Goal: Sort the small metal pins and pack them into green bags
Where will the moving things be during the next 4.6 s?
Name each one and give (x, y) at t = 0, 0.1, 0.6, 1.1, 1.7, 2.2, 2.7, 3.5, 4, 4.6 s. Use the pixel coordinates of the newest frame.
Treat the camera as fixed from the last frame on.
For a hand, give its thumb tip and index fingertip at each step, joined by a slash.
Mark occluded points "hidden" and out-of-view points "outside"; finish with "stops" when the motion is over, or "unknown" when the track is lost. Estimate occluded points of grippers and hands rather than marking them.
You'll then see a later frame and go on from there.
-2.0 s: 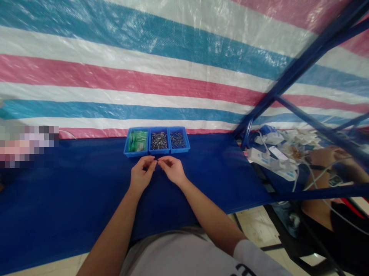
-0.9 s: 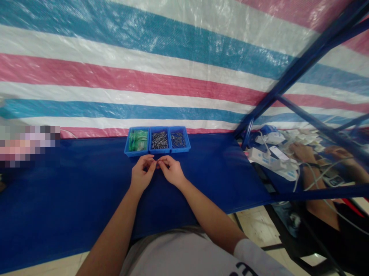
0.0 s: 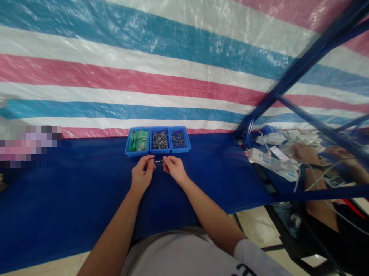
left hand: (152, 161)/(153, 156) (150, 160)/(151, 156) (154, 160)/(155, 158) (150, 160)/(153, 164) (153, 161)/(155, 158) (156, 162)/(156, 167) (157, 163)/(159, 162) (158, 163)/(161, 162) (153, 162)/(150, 171) (151, 163)/(142, 177)
right hand: (162, 155)/(164, 166) (164, 152)/(163, 161) (162, 158)/(161, 160) (158, 163)/(160, 165) (157, 164)/(160, 166) (161, 158)/(161, 169) (161, 160)/(167, 170) (160, 162)/(166, 172) (156, 166)/(160, 170) unknown

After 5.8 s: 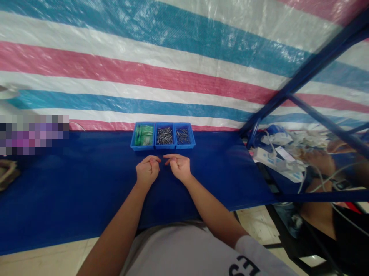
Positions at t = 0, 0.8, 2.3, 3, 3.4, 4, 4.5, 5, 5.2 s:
blue plastic tray: (144, 136) (144, 136) (142, 142) (164, 153) stops
bunch of green bags: (144, 136) (144, 136) (142, 142) (164, 153) (165, 154) (165, 163) (168, 177) stops
left hand: (154, 160)/(160, 168) (150, 154)/(150, 148) (150, 155)/(136, 157) (152, 160)/(143, 143) (160, 157)/(149, 142) (158, 159)/(155, 146) (155, 158)/(157, 146) (154, 160)/(157, 145) (149, 164)/(153, 145)
right hand: (172, 157)/(166, 168) (173, 152)/(170, 158) (170, 152)/(168, 145) (177, 148)/(181, 145) (177, 151)/(181, 144) (176, 159)/(175, 145) (180, 158)/(174, 145) (177, 159)/(175, 146) (172, 164)/(176, 147)

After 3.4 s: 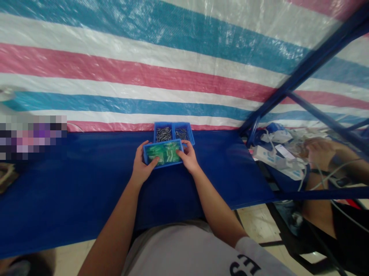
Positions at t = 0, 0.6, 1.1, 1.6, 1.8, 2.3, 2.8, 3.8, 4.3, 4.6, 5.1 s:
blue plastic tray: (164, 153) (163, 153) (166, 154) (164, 154) (163, 155) (158, 152) (133, 139) (137, 139) stops
bunch of green bags: (164, 153) (163, 162) (167, 176) (167, 176) (167, 176) (167, 176) (162, 177) (160, 184) stops
left hand: (158, 156)/(147, 141) (157, 158)/(153, 145) (154, 157)/(155, 146) (153, 159)/(155, 145) (148, 164)/(151, 145) (144, 162)/(141, 149) (135, 149)/(131, 149) unknown
right hand: (175, 150)/(180, 143) (175, 158)/(173, 144) (179, 157)/(172, 144) (176, 158)/(173, 145) (171, 163)/(175, 146) (170, 159)/(178, 141) (157, 170)/(158, 158) (164, 178)/(164, 165) (168, 199)/(166, 173) (167, 193)/(172, 179) (169, 207)/(175, 187)

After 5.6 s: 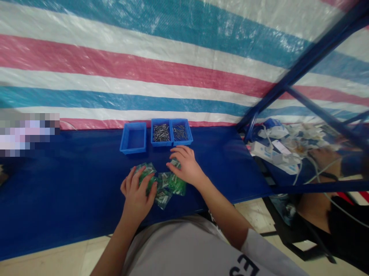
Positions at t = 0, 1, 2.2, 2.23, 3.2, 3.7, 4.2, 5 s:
blue plastic tray: (161, 133) (151, 146) (155, 151) (155, 151) (158, 132) (159, 123) (156, 126) (161, 134)
bunch of shiny metal pins: (161, 133) (151, 146) (162, 163) (162, 164) (162, 168) stops
left hand: (153, 183)/(154, 175) (148, 156)/(144, 149) (153, 165)/(143, 149) (153, 166)/(143, 150) unknown
right hand: (167, 165)/(169, 160) (162, 167)/(155, 166) (167, 162)/(156, 155) (167, 162)/(156, 155) (161, 159)/(157, 148) (169, 133)/(170, 135) (167, 134)/(169, 127) (154, 153)/(155, 152)

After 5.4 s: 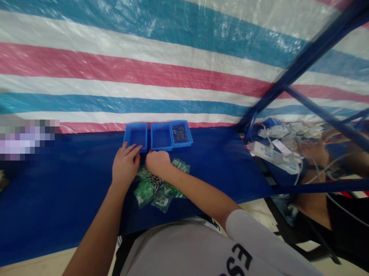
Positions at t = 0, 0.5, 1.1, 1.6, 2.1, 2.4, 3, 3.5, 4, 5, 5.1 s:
blue plastic tray: (181, 134) (181, 134) (181, 134) (181, 134) (181, 132) (185, 133) (145, 146) (158, 153) (163, 144) (180, 134) (180, 134)
bunch of small dark metal pins: (180, 134) (180, 134) (180, 134) (180, 134) (180, 132) (184, 134) (142, 158) (162, 172) stops
left hand: (139, 154)/(142, 146) (140, 154)/(143, 146) (143, 155)/(145, 147) (147, 151)/(146, 143) (147, 148)/(144, 140) (142, 150)/(141, 143) (153, 158)/(142, 148) (150, 167)/(148, 150) (160, 169)/(146, 144) (140, 171)/(142, 167) (142, 171)/(144, 168)
right hand: (149, 159)/(150, 159) (148, 161)/(152, 158) (163, 151)/(161, 146) (163, 146)/(161, 142) (176, 146)/(177, 138) (185, 144)/(182, 143) (164, 163)/(159, 163) (166, 161)/(162, 159) (175, 147)/(172, 150) (187, 133)/(188, 138) (187, 132)/(188, 137)

